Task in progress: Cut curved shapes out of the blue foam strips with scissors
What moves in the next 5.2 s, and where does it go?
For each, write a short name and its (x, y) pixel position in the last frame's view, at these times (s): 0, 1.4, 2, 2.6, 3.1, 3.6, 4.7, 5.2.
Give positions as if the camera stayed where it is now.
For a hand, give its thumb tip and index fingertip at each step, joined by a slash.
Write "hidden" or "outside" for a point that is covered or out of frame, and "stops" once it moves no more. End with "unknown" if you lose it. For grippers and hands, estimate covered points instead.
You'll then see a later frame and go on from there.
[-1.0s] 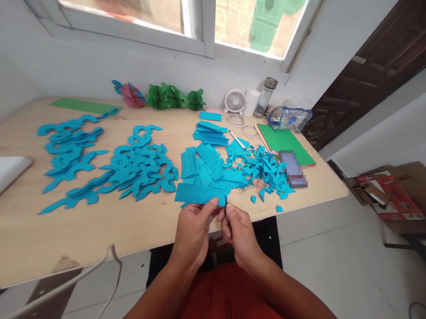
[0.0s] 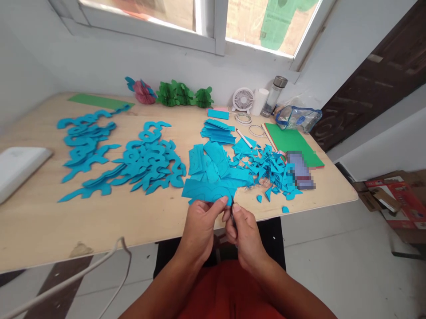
blue foam strip: (208, 191) (209, 196) (210, 195) (211, 196) (212, 195) (213, 194) (216, 192) (217, 192)
left hand: (230, 197)/(222, 219) (231, 203)/(224, 220) (232, 204)/(226, 217) (231, 203)/(225, 217) (231, 204)/(226, 217) (231, 204)/(228, 213) (231, 204)/(229, 208) (229, 204)/(229, 206)

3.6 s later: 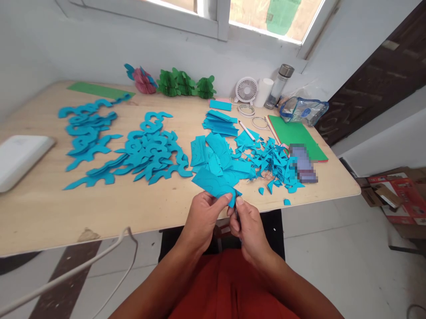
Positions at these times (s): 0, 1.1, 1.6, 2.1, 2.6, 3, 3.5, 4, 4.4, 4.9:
blue foam strip: (216, 184) (218, 183) (220, 182) (220, 183) (222, 183) (224, 183) (225, 183) (225, 184) (225, 185) (227, 188)

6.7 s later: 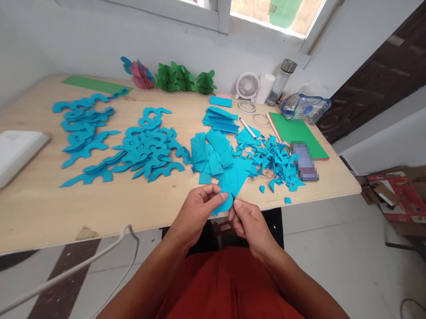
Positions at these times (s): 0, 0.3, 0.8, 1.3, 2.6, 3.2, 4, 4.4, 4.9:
blue foam strip: (232, 186) (231, 187) (229, 189) (229, 191) (233, 192) (233, 195) stops
small black scissors: (234, 208) (235, 206) (237, 207) (239, 208) (243, 212) hidden hidden hidden hidden
left hand: (230, 195)/(222, 202) (230, 193)/(226, 197) (230, 193)/(223, 199) (230, 194)/(222, 203) (233, 196)/(228, 201) (237, 198)/(233, 204) (236, 200)/(234, 206) (238, 200)/(235, 205) (239, 200)/(236, 209)
right hand: (235, 199)/(231, 220) (236, 200)/(232, 221) (237, 201)/(230, 221) (239, 201)/(235, 223) (241, 196)/(241, 221) (242, 197)/(239, 222) (239, 200)/(241, 229) (239, 200)/(240, 227) (239, 201)/(236, 223)

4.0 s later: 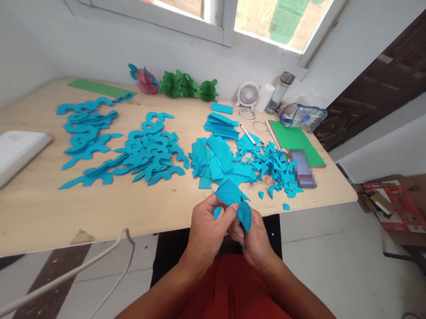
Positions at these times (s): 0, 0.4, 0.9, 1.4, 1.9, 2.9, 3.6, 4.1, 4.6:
blue foam strip: (235, 201) (235, 201) (235, 202) (234, 203) (234, 203) (231, 203) (231, 205) (231, 209) (231, 212)
left hand: (236, 205)/(234, 211) (239, 205)/(235, 210) (239, 205)/(237, 214) (237, 205)/(235, 207) (236, 201)/(237, 198) (236, 202)/(236, 200) (237, 201)/(237, 198) (234, 201)/(228, 208) (234, 203)/(227, 211)
right hand: (239, 205)/(241, 235) (239, 205)/(240, 233) (239, 206)/(236, 228) stops

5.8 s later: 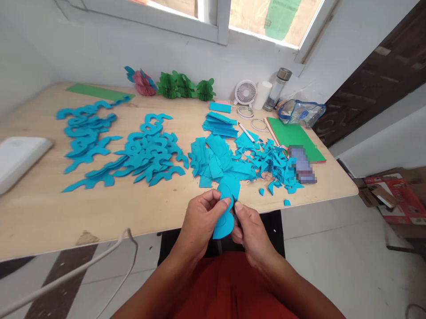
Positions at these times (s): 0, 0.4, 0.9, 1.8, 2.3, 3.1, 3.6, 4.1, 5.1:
blue foam strip: (228, 209) (225, 208) (227, 210) (225, 210) (223, 211) (227, 218) (226, 220) (227, 220) (229, 222)

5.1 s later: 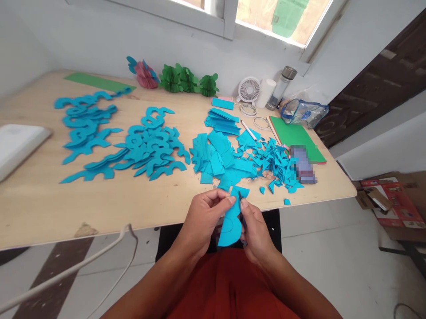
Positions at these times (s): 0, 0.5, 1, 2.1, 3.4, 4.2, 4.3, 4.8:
blue foam strip: (232, 219) (228, 218) (227, 218) (221, 224) (234, 210) (247, 176) (246, 176) (237, 170)
small black scissors: (241, 208) (239, 208) (237, 209) (235, 208) (249, 195) (264, 185) (267, 180) (263, 185)
left hand: (238, 197)/(230, 208) (237, 197)/(229, 208) (234, 196)/(229, 202) (235, 198)/(229, 206) (251, 187)/(247, 193) (247, 165)/(241, 169) (245, 169)/(238, 172) (240, 167)/(233, 170)
right hand: (242, 199)/(240, 219) (239, 199)/(240, 222) (237, 200)/(238, 222) (236, 202)/(239, 227) (250, 188)/(250, 209) (252, 183)/(250, 186) (254, 181)/(255, 186) (263, 171)/(251, 181)

